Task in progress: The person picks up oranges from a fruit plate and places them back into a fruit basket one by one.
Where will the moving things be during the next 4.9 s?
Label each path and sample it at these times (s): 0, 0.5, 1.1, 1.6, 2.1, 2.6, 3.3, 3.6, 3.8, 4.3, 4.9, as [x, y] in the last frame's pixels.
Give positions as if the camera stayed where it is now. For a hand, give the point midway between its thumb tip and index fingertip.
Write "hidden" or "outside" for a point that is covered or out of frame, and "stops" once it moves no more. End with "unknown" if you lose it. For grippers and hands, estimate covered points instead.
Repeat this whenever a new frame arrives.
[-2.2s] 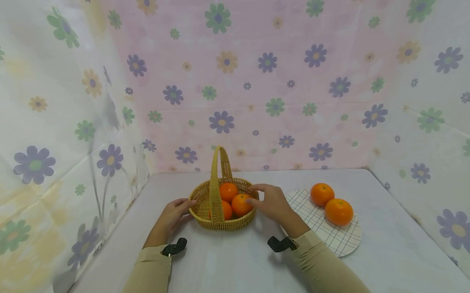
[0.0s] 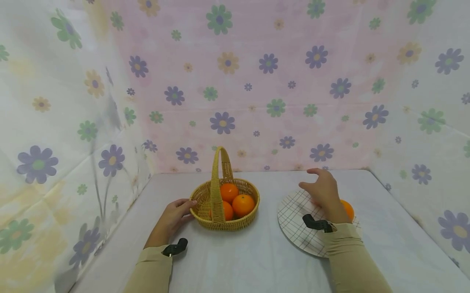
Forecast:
orange: hidden [318, 197] [310, 194] [303, 195] [301, 193] [300, 190] [296, 184] [294, 182] [292, 182] [284, 182] [275, 186]
right hand: [299, 177] [304, 180] [300, 185] [294, 190] [293, 189] [293, 186] [290, 180] [286, 179] [285, 178] [277, 179] [267, 182]

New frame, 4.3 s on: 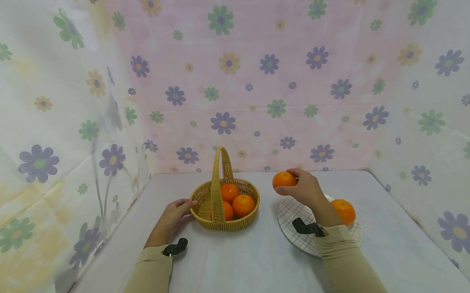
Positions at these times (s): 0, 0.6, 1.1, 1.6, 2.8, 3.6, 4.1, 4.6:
orange: [284, 182] [275, 186] [266, 189] [259, 194] [246, 199] [245, 199] stops
right hand: [277, 180] [267, 183] [259, 187] [251, 192] [238, 197] [238, 197] [240, 194] [240, 193]

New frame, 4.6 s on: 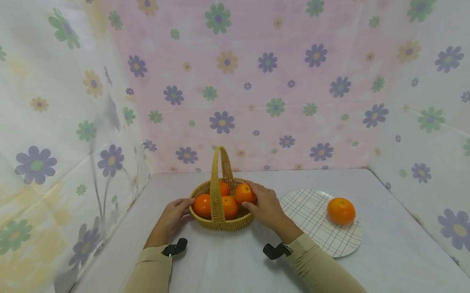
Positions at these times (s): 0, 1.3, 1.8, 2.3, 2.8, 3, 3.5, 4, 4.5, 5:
orange: [341, 211] [341, 211] [341, 211] [341, 211] [341, 211] [341, 211] [341, 211] [341, 211] [339, 210] [325, 203]
right hand: [240, 192] [239, 198] [240, 197] [241, 197] [263, 198] [278, 200] [314, 204] [336, 210] [334, 210] [318, 203]

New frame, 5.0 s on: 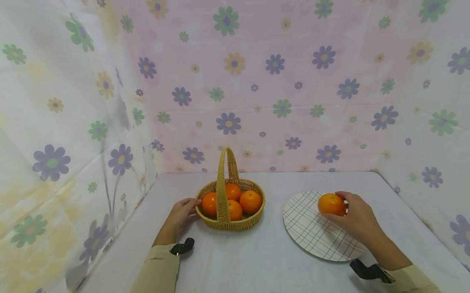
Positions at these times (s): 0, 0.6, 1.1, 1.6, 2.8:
orange: [331, 206] [305, 199] [283, 195] [269, 194] [248, 201]
right hand: [325, 205] [299, 198] [278, 194] [264, 192] [243, 199]

